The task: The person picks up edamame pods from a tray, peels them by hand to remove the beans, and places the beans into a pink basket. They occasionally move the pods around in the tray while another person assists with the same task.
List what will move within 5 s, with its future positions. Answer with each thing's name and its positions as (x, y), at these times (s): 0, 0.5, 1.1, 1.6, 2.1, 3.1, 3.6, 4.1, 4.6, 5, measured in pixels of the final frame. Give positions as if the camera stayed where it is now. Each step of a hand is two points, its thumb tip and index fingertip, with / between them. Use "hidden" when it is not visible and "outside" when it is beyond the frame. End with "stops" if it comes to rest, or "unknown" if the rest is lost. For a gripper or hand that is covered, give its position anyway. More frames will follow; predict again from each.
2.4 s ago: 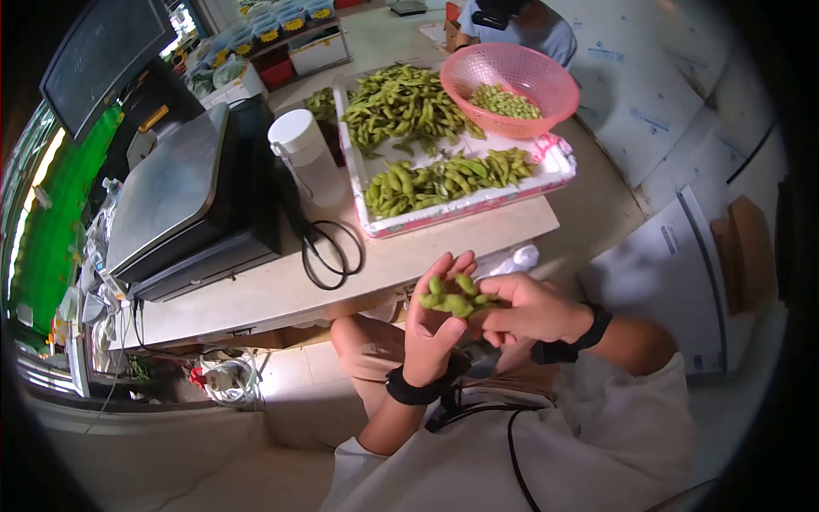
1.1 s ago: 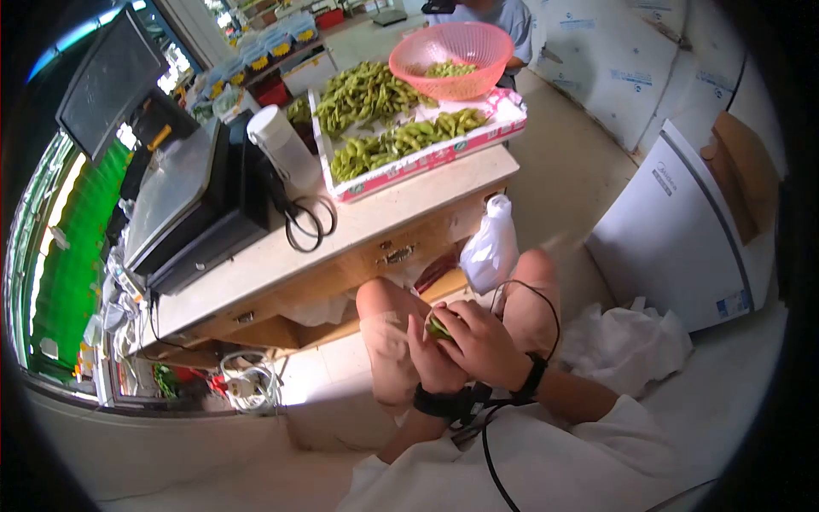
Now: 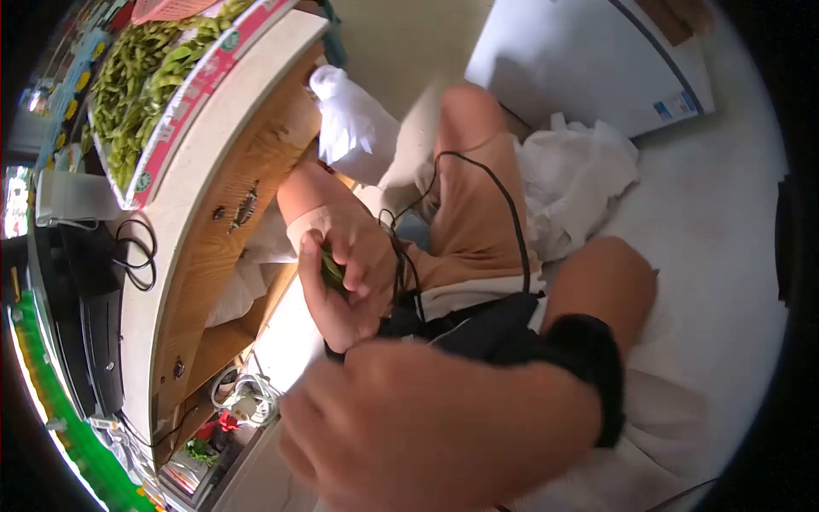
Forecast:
handful of green edamame pods: (333, 270) (328, 242) (347, 227) (326, 225) (338, 242) (339, 231) (344, 238) (356, 242) (337, 242) (353, 260)
single green edamame pod: hidden hidden (366, 201) (357, 211) (371, 211) (378, 207) (382, 207) (381, 205) (367, 216) (369, 222)
left hand: (300, 238)/(330, 254) (329, 228)/(338, 222) (323, 216)/(343, 208) (335, 218)/(335, 207) (369, 227)/(360, 222) (364, 223)/(365, 219) (377, 224)/(372, 218) (382, 220)/(371, 214) (363, 223)/(346, 222) (377, 240)/(352, 239)
right hand: (371, 448)/(358, 429) (361, 247)/(369, 226) (372, 200)/(368, 197) (365, 214)/(364, 211) (381, 212)/(376, 214) (384, 205)/(381, 208) (385, 203)/(387, 204) (391, 213)/(395, 207) (388, 217)/(386, 211) (381, 222)/(374, 207)

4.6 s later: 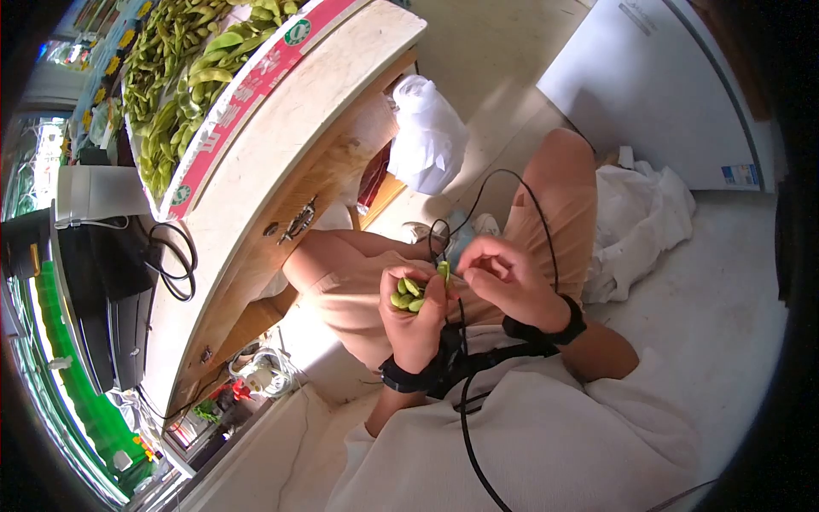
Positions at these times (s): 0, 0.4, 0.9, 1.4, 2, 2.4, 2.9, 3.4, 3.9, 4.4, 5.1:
handful of green edamame pods: (408, 296) (423, 320) (425, 321) (379, 334) (258, 330) (278, 325) (332, 279) (397, 258) (390, 263) (362, 263) (363, 279)
single green edamame pod: (444, 273) (448, 286) (463, 289) (416, 306) (173, 89) hidden hidden hidden hidden hidden hidden
single green edamame pod: hidden hidden hidden hidden hidden hidden hidden (415, 279) (425, 268) (409, 216) (408, 235)
left hand: (438, 279)/(421, 275) (450, 300)/(426, 299) (455, 305)/(432, 301) (413, 313)/(386, 315) (283, 312)/(267, 318) (300, 309)/(283, 312) (368, 278)/(337, 259) (389, 258)/(422, 230) (381, 247)/(417, 253) (405, 249)/(400, 229) (409, 266)/(404, 254)
right hand: (467, 281)/(467, 273) (463, 293)/(459, 275) (489, 261)/(474, 278) (426, 284)/(422, 292) (174, 61)/(180, 67) (171, 100)/(169, 86) (340, 300)/(329, 266) (426, 260)/(435, 245) (450, 247)/(457, 234) (432, 238)/(427, 230) (423, 246)/(430, 244)

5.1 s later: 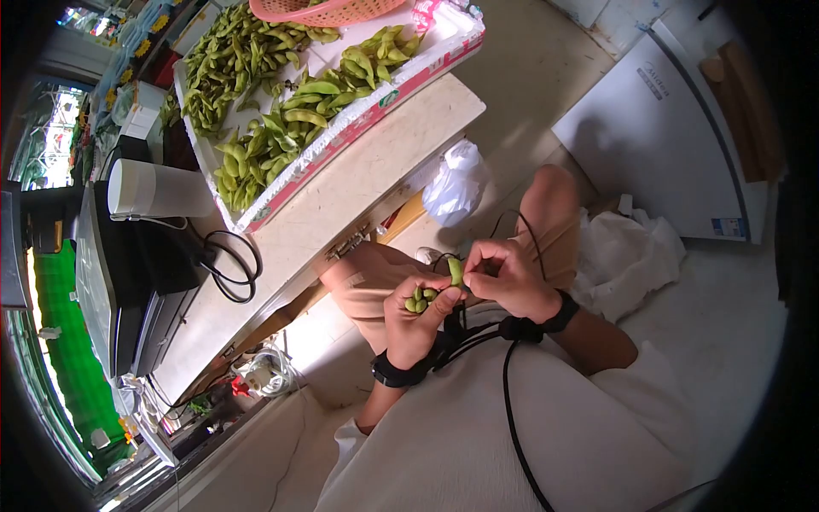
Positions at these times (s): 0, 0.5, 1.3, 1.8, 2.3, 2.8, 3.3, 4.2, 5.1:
handful of green edamame pods: (420, 300) (410, 294) (406, 293) (403, 295) (403, 296) (419, 299) (408, 301) (398, 297) (411, 303)
single green edamame pod: (456, 271) (447, 266) (446, 267) (443, 272) (445, 273) (445, 266) (442, 269) (437, 291) (447, 286)
left hand: (454, 293)/(451, 284) (441, 286)/(439, 278) (436, 286)/(438, 276) (431, 287)/(433, 280) (434, 289)/(436, 282) (447, 287)/(433, 274) (435, 285)/(433, 283) (422, 287)/(425, 292) (439, 294)/(435, 289)
right hand: (466, 280)/(471, 279) (456, 274)/(456, 271) (456, 270)/(453, 273) (455, 272)/(441, 267) (452, 276)/(442, 275) (453, 265)/(444, 262) (450, 277)/(445, 275) (443, 296)/(442, 290) (448, 293)/(448, 283)

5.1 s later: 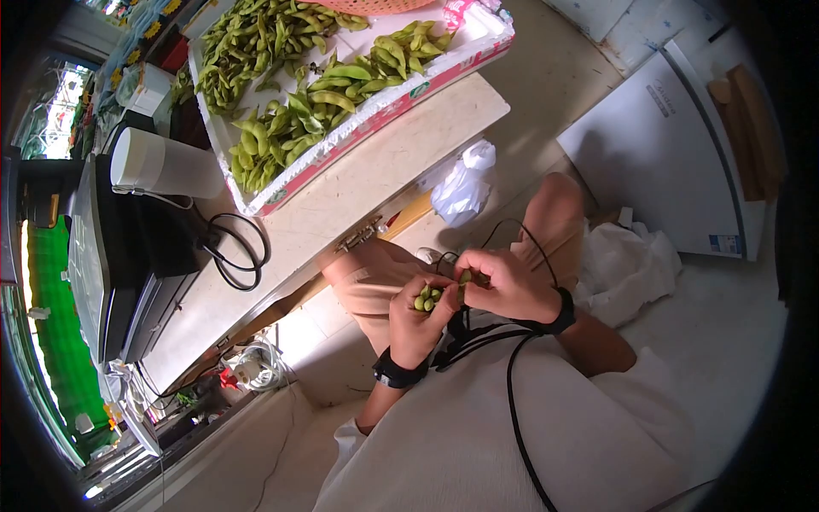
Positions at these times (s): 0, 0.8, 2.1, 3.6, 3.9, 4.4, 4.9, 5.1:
handful of green edamame pods: (426, 298) (428, 298) (407, 299) (334, 315) (331, 325) (338, 306) (404, 374) (418, 377)
single green edamame pod: (463, 282) (465, 278) (446, 270) (351, 148) hidden hidden hidden hidden
left hand: (455, 290)/(450, 284) (456, 291)/(452, 286) (431, 282)/(429, 279) (354, 293)/(355, 284) (349, 304)/(358, 300) (352, 303)/(359, 293) (388, 351)/(410, 348) (414, 363)/(422, 358)
right hand: (465, 289)/(464, 279) (461, 284)/(463, 274) (470, 283)/(458, 274) (370, 137)/(372, 131) (337, 70)/(352, 64) (386, 276)/(382, 284) (413, 372)/(422, 356) (433, 381)/(437, 364)

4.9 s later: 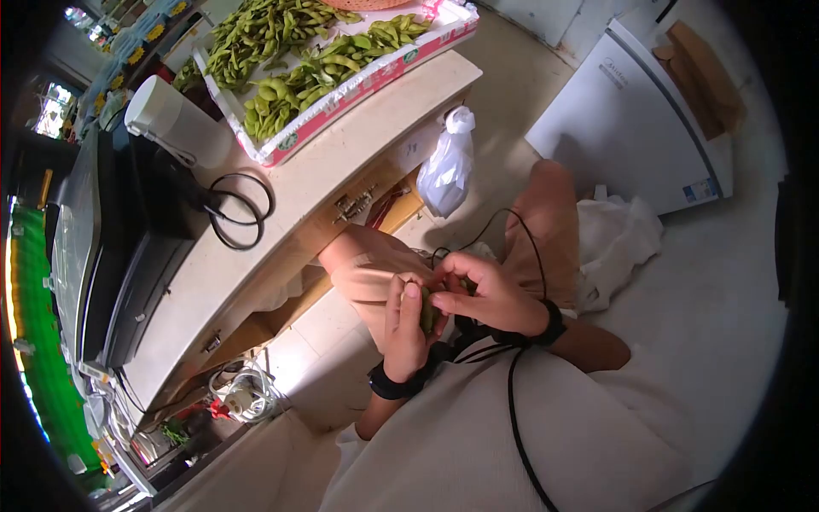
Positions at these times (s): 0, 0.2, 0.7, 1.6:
handful of green edamame pods: (425, 310) (439, 319) (459, 292) (464, 304)
left hand: (406, 282)/(427, 281) (433, 300)/(440, 298) (463, 284)/(466, 281) (483, 293)/(479, 289)
right hand: (435, 302)/(441, 287) (456, 318)/(457, 300) (481, 304)/(482, 292) (499, 287)/(491, 289)

